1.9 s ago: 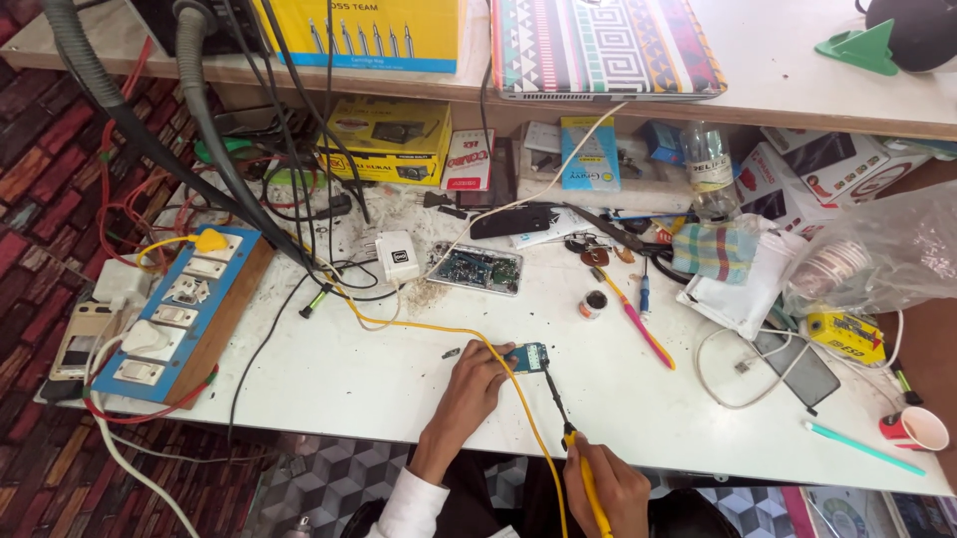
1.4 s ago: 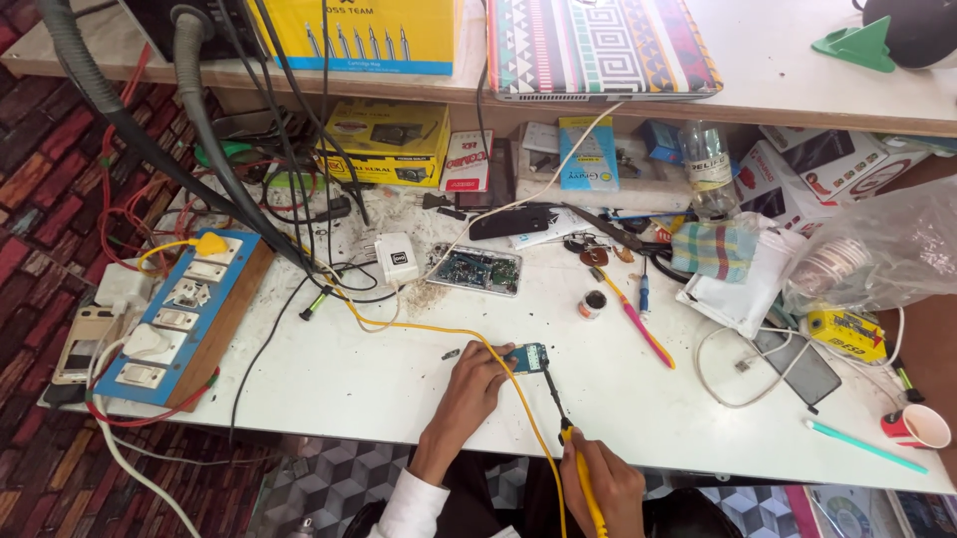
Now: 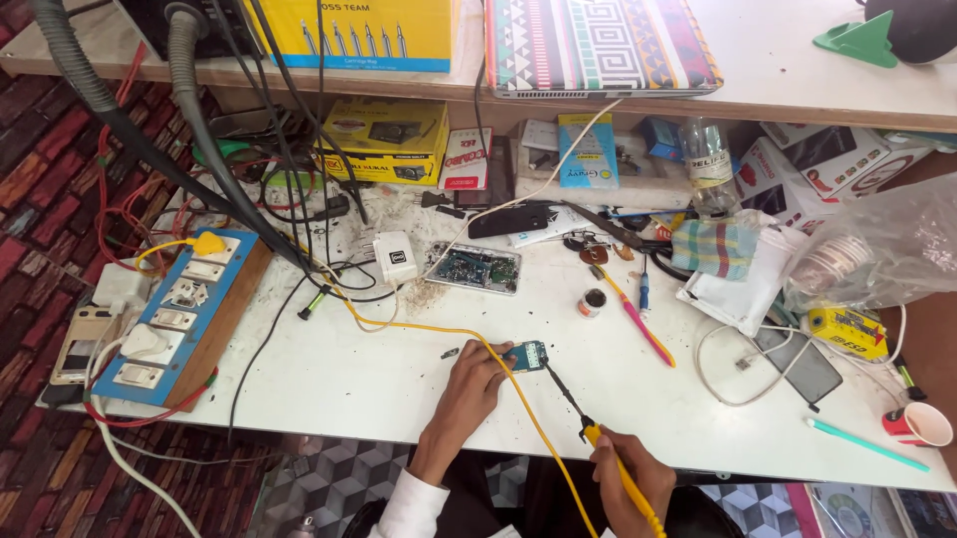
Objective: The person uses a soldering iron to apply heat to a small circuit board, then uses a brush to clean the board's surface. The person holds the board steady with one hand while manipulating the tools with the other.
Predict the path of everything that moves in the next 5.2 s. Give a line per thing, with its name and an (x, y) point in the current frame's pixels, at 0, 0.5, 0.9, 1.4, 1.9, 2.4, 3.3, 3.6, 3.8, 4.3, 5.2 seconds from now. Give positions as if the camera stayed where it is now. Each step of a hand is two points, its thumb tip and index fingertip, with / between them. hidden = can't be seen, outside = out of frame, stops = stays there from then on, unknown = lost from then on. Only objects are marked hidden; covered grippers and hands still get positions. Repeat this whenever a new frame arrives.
yellow soldering iron: (597, 438) (605, 438) (613, 436) (608, 441) (613, 444) (613, 442) (606, 440) (603, 441) (603, 443) (607, 438) (640, 398)
right hand: (605, 439)/(603, 431) (618, 438)/(609, 436) (625, 438)/(615, 432) (619, 444)/(611, 438) (625, 444)/(615, 440) (626, 442)/(613, 444) (616, 438)/(606, 437) (612, 445)/(606, 437) (614, 447)/(607, 440) (616, 442)/(609, 434) (655, 394)/(643, 405)

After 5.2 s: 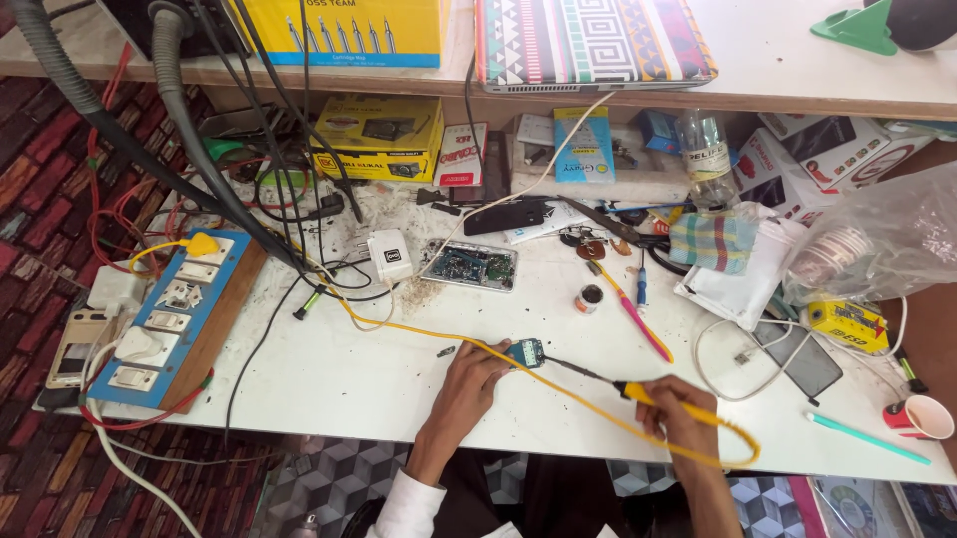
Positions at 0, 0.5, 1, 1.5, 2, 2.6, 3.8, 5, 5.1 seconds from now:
yellow soldering iron: (637, 392) (639, 362) (639, 363) (626, 383) (632, 377) (632, 376) (637, 381) (636, 393) (635, 393)
right hand: (651, 388)/(640, 399) (649, 357)/(641, 361) (650, 353)/(640, 364) (628, 395)/(620, 380) (642, 369)/(632, 379) (643, 368)/(636, 384) (653, 375)/(641, 386) (650, 389)/(637, 389) (650, 390)/(638, 389)

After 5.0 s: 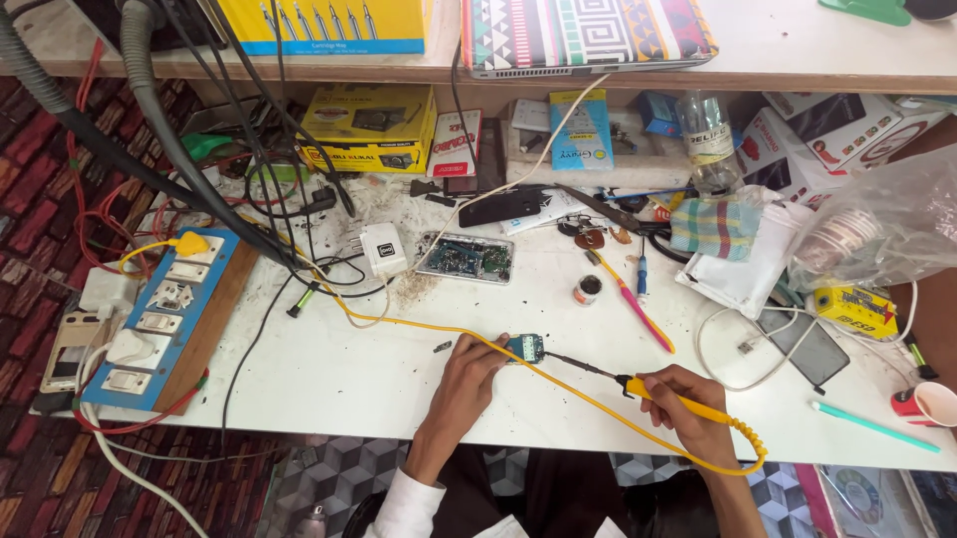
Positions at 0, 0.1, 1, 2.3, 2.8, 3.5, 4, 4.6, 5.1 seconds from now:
yellow soldering iron: (637, 387) (636, 387) (632, 389) (615, 404) (609, 413) (608, 414) (607, 415) (608, 417) (608, 408)
right hand: (651, 383)/(638, 383) (651, 384)/(638, 383) (647, 382)/(632, 389) (621, 402)/(613, 400) (608, 424)/(610, 414) (608, 424)/(610, 413) (608, 424)/(610, 412) (612, 425)/(614, 412) (612, 416)/(611, 403)

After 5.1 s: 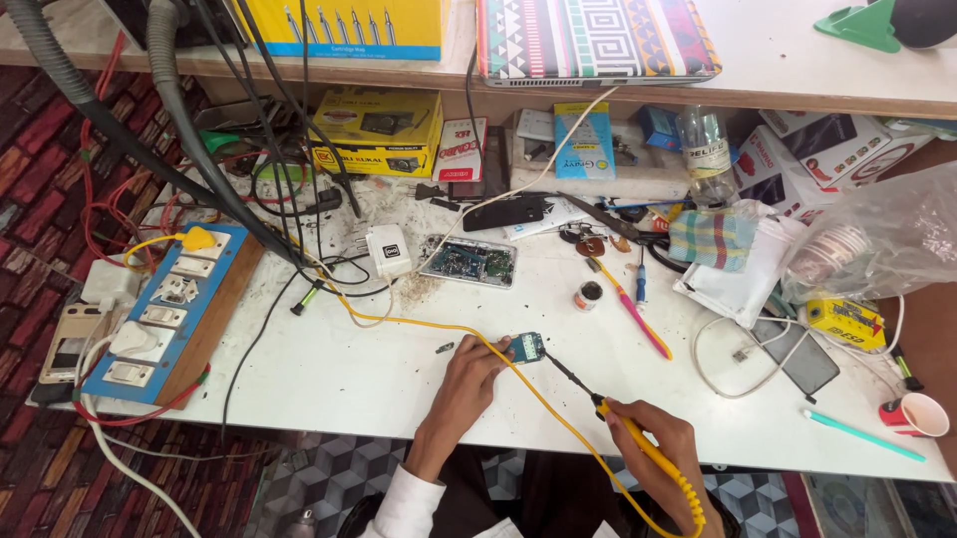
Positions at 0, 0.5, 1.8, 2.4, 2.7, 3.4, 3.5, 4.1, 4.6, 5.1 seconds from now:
right hand: (611, 417)/(610, 405) (627, 398)/(622, 396) (619, 411)/(617, 401) (626, 412)/(620, 399) (629, 415)/(625, 402) (628, 407)/(620, 398) (629, 407)/(621, 398) (631, 409)/(623, 398) (632, 397)/(622, 400) (623, 409)/(617, 399)

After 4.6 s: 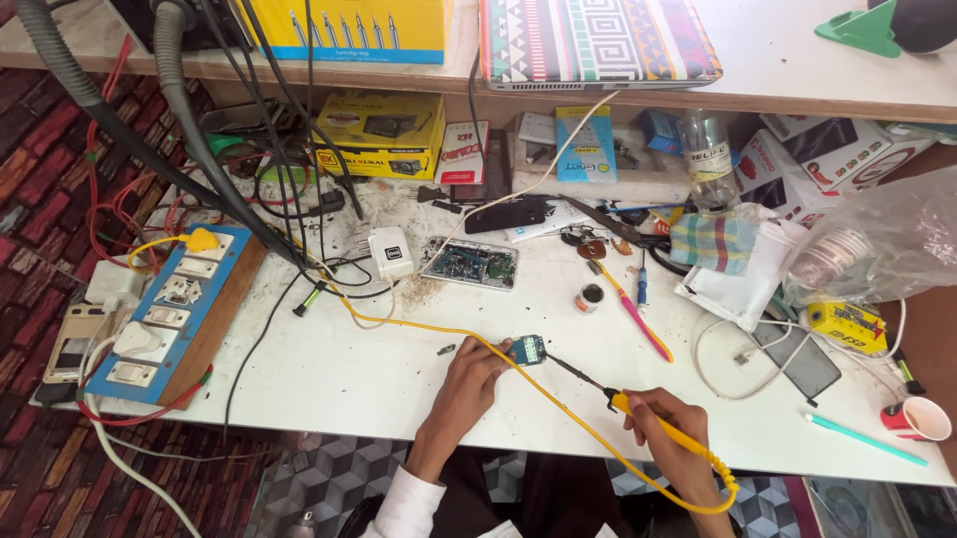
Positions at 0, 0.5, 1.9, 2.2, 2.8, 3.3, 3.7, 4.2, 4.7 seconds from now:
yellow soldering iron: (622, 402) (619, 400) (618, 405) (619, 404) (592, 429) (594, 431) (632, 410) (581, 322) (559, 307)
right hand: (633, 399)/(623, 401) (624, 411)/(617, 400) (627, 415)/(619, 400) (628, 413)/(620, 397) (588, 454)/(586, 425) (592, 448)/(597, 429) (641, 416)/(639, 403) (587, 324)/(580, 320) (566, 308)/(558, 306)

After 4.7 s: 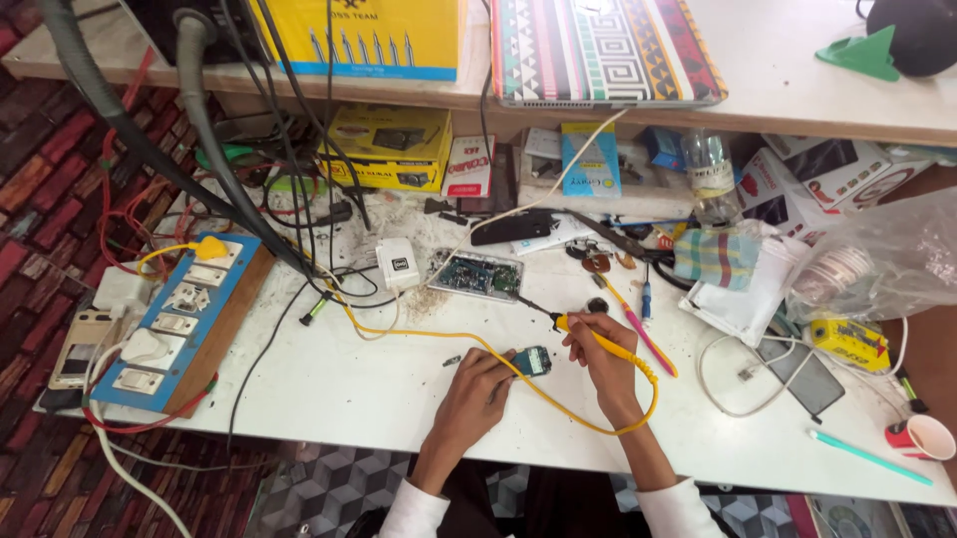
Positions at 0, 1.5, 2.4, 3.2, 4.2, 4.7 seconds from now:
yellow soldering iron: (567, 323) (574, 303) (638, 393) (635, 411) stops
right hand: (573, 324)/(565, 322) (578, 301)/(571, 303) (655, 390)/(639, 390) (646, 407)/(633, 406) stops

